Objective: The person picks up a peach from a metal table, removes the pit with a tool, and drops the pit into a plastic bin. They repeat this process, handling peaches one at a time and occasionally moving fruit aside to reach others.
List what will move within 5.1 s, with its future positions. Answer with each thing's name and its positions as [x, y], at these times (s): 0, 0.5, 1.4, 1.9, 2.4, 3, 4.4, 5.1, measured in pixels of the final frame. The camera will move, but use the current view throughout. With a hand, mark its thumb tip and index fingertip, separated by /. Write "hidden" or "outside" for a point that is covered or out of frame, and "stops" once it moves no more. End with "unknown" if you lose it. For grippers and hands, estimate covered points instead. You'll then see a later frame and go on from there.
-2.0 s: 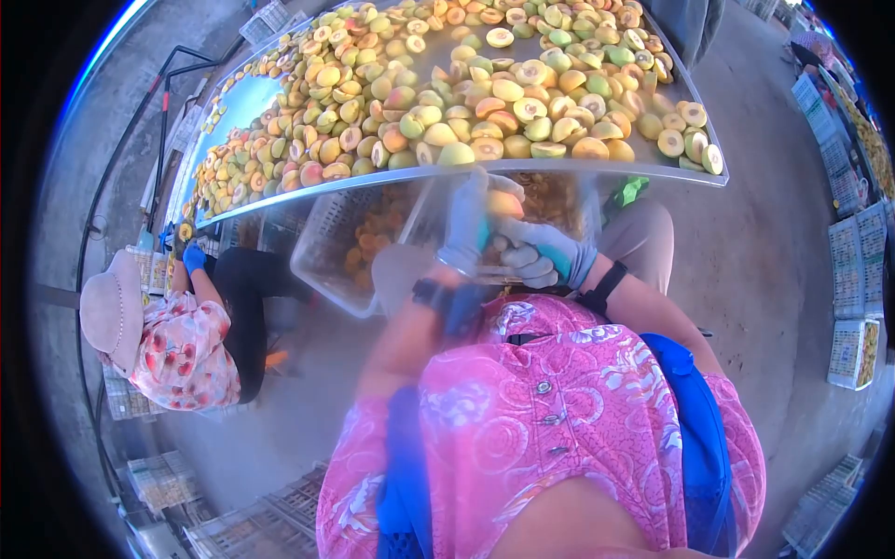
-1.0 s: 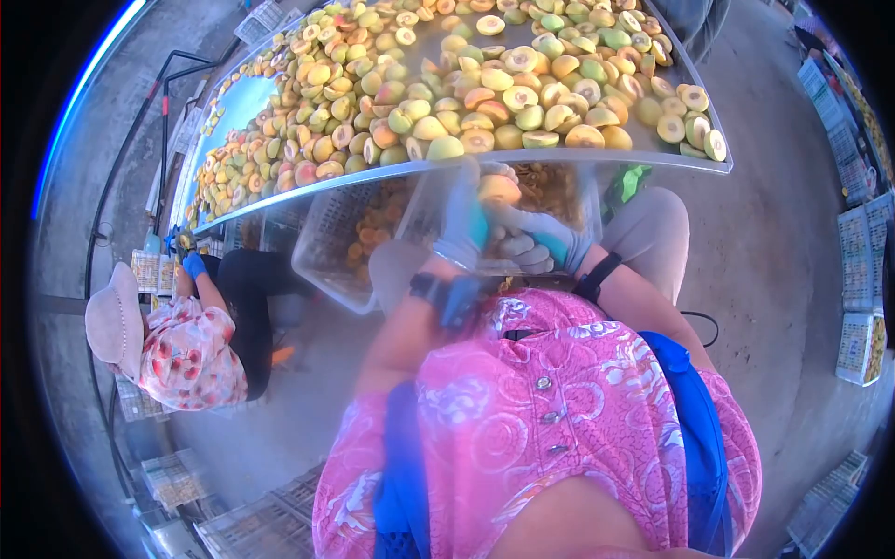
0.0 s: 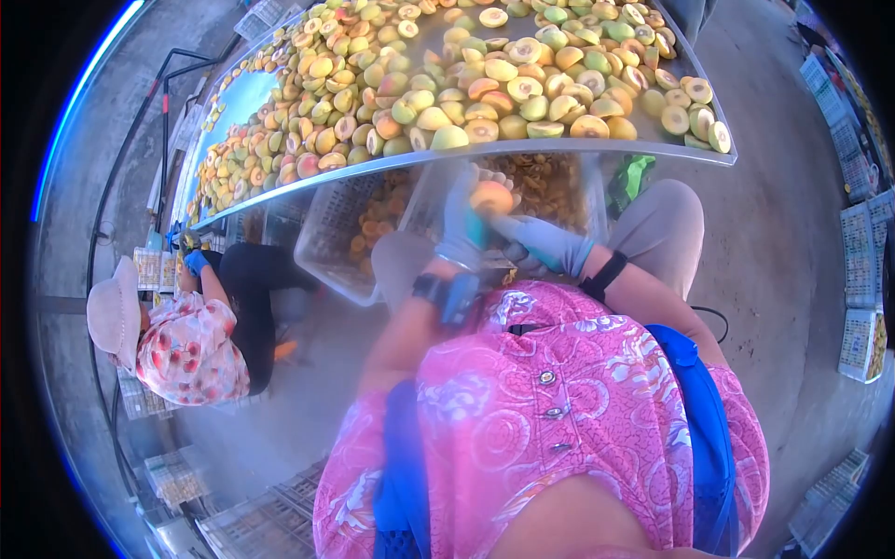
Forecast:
small metal pitting tool: [488, 218] [488, 209] [506, 189] [504, 178] hidden hidden hidden hidden
yellow-green peach half: [449, 140] [449, 140] [444, 140] [438, 142] [581, 136] [704, 86] [696, 90] [696, 90]
left hand: [471, 167]/[487, 175] [459, 164]/[479, 169] [446, 147]/[432, 123] [426, 137]/[435, 130] [532, 161]/[540, 145] [425, 153]/[419, 141] [410, 138]/[404, 124] [418, 142]/[405, 128]
right hand: [496, 221]/[491, 245] [505, 207]/[506, 235] [519, 187]/[507, 210] [515, 178]/[504, 195] [598, 132]/[596, 123] [709, 84]/[714, 81] [511, 159]/[521, 141] [484, 168]/[490, 158]

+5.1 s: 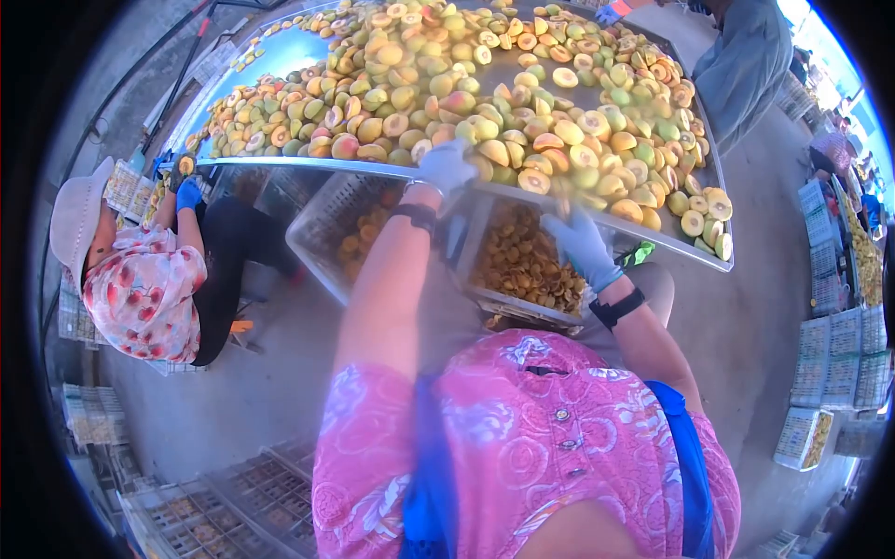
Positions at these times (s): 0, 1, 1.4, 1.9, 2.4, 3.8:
small metal pitting tool: hidden hidden hidden hidden [595, 232] [504, 226]
green peach half: [454, 148] [684, 216] [682, 233] stops
orange peach half: hidden hidden hidden [498, 144] [505, 166] [493, 211]
left hand: [475, 170]/[464, 151] [517, 194]/[520, 190] [493, 172]/[491, 167] [500, 161]/[506, 139] [500, 159]/[506, 154] [474, 203]/[500, 200]
right hand: [545, 221]/[547, 212] [685, 225]/[694, 218] [705, 235]/[714, 231] [704, 237]/[718, 230] [597, 237]/[590, 235] [503, 246]/[508, 235]

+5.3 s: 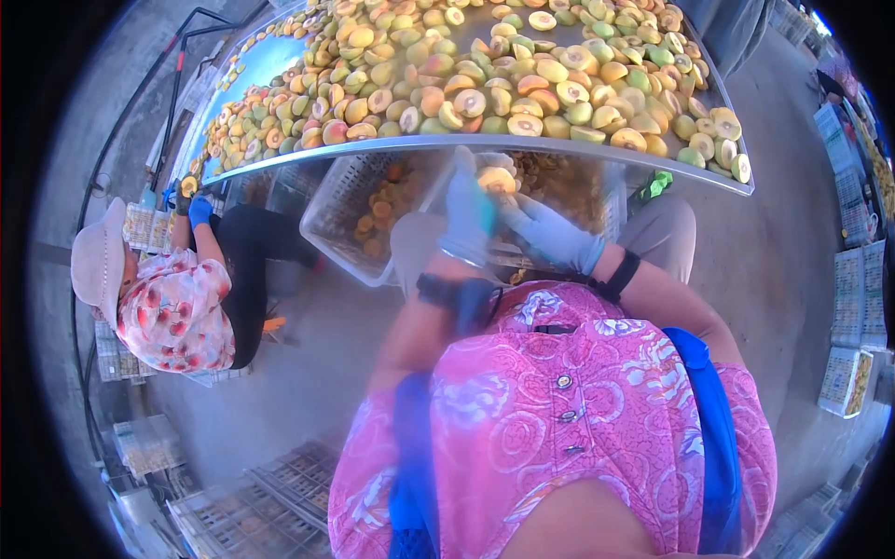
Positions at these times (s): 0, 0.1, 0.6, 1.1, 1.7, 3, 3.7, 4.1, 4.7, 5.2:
small metal pitting tool: [506, 201] [507, 201] [515, 203] [533, 206] [484, 235] [437, 238] [471, 190] [512, 181] [553, 177] [529, 170]
orange peach half: [495, 182] [498, 181] [508, 183] [530, 185] [474, 215] [428, 221] [392, 171] hidden hidden hidden
left hand: [458, 150]/[499, 162] [463, 152]/[496, 160] [476, 148]/[512, 163] [499, 150]/[530, 177] [442, 176]/[481, 198] [409, 183]/[442, 213] [355, 165]/[383, 150] [440, 154]/[444, 150] [492, 147]/[470, 132] [449, 113]/[432, 106]
right hand: [502, 210]/[498, 212] [503, 209]/[497, 211] [512, 207]/[505, 220] [523, 215]/[518, 216] [481, 237]/[474, 250] [439, 237]/[439, 255] [488, 195]/[470, 207] [515, 194]/[515, 189] [550, 188]/[558, 178] [528, 182]/[533, 173]

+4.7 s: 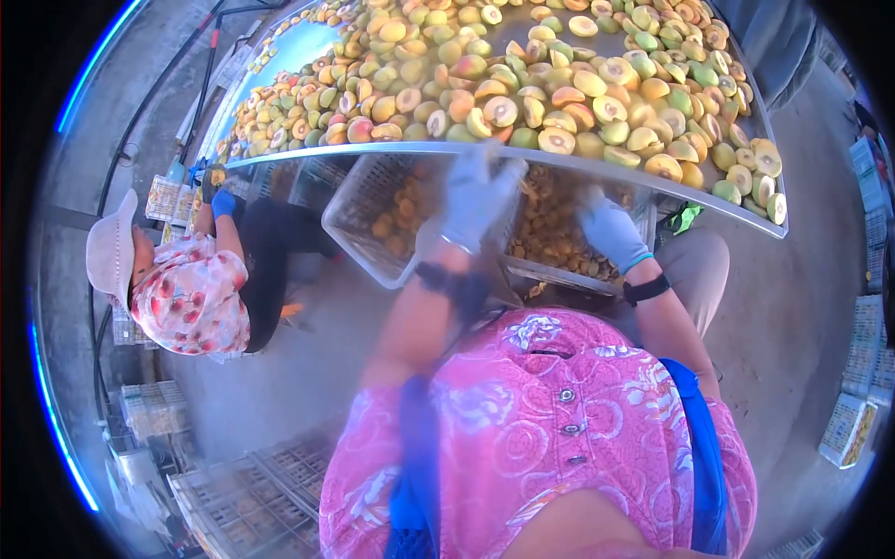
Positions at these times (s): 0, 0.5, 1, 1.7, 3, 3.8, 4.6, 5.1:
small metal pitting tool: [582, 200] [557, 192] [549, 171] [562, 180] [556, 195] [552, 208] [552, 217] [556, 197]
yellow peach half: [478, 123] [475, 118] [517, 155] [547, 170] [548, 179] [548, 190] [498, 185] hidden
left hand: [519, 167]/[498, 147] [478, 123]/[460, 114] [512, 154]/[528, 144] [552, 164]/[557, 152] [527, 153]/[559, 164] [527, 144]/[560, 176] [469, 152]/[498, 166] [516, 118]/[493, 91]
right hand: [577, 211]/[587, 201] [555, 205]/[561, 196] [549, 195]/[547, 189] [563, 190]/[559, 192] [553, 204]/[546, 200] [556, 211]/[535, 224] [565, 217]/[559, 247] [566, 203]/[555, 232]

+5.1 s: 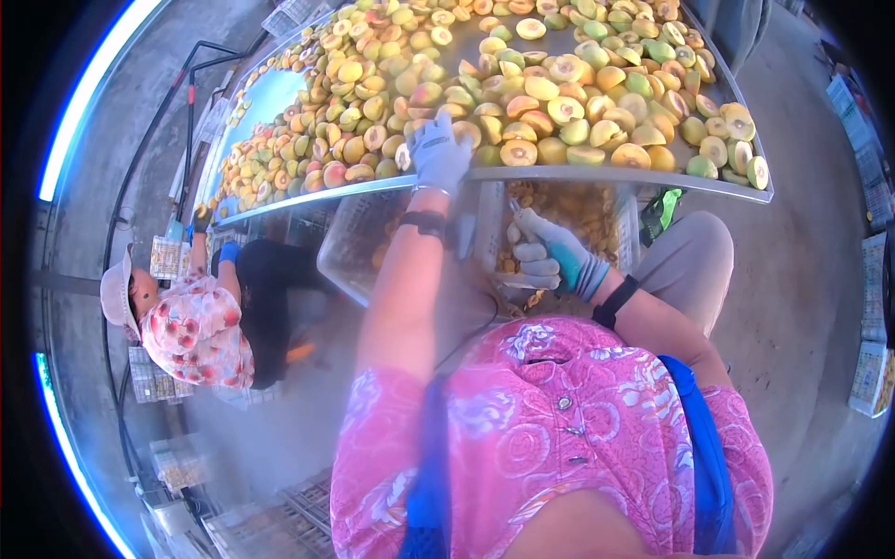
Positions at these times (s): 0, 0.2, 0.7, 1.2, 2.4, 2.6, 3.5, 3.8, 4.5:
small metal pitting tool: [517, 210] [517, 206] [541, 182] [537, 191] [523, 219] [523, 219] [521, 228] stops
yellow peach half: [463, 136] [464, 139] [479, 162] [521, 184] [515, 203] [516, 203] [513, 210] stops
left hand: [473, 137]/[447, 115] [474, 145]/[451, 122] [481, 156]/[484, 149] [496, 168]/[518, 163] [484, 173]/[518, 185] [484, 176]/[515, 187] [488, 178]/[517, 192] [473, 175]/[505, 179] [470, 176]/[505, 183]
right hand: [529, 213]/[521, 244] [531, 211]/[521, 240] [548, 189]/[534, 209] [538, 200]/[534, 203] [524, 223]/[507, 234] [524, 225]/[506, 240] [524, 229]/[501, 246] [520, 228]/[510, 235] [520, 230]/[507, 241]

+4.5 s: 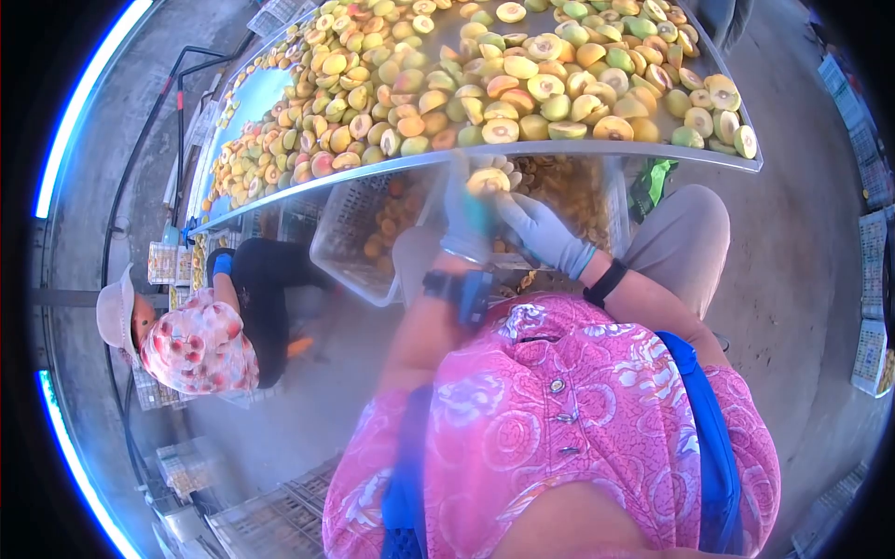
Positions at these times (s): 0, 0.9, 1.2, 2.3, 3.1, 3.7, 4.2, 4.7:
small metal pitting tool: [498, 197] [497, 196] [522, 168] hidden hidden hidden [556, 160] [500, 176]
yellow peach half: hidden hidden hidden [516, 180] [717, 129] [710, 132] stops
yellow-orange peach half: [501, 131] [501, 131] [501, 131] [501, 131] [501, 131] [501, 131] [498, 126] [467, 154]
left hand: [450, 154]/[485, 159] [446, 155]/[478, 166] [450, 168]/[480, 163] [480, 162]/[511, 157] [457, 144]/[448, 128] [506, 133]/[474, 113] [509, 136]/[477, 113] [483, 154]/[489, 139]
right hand: [502, 204]/[491, 217] [500, 206]/[493, 211] [520, 187]/[518, 187] [520, 207]/[534, 162] [708, 145]/[721, 120] [644, 148]/[664, 116] [553, 183]/[561, 164] [506, 196]/[507, 203]

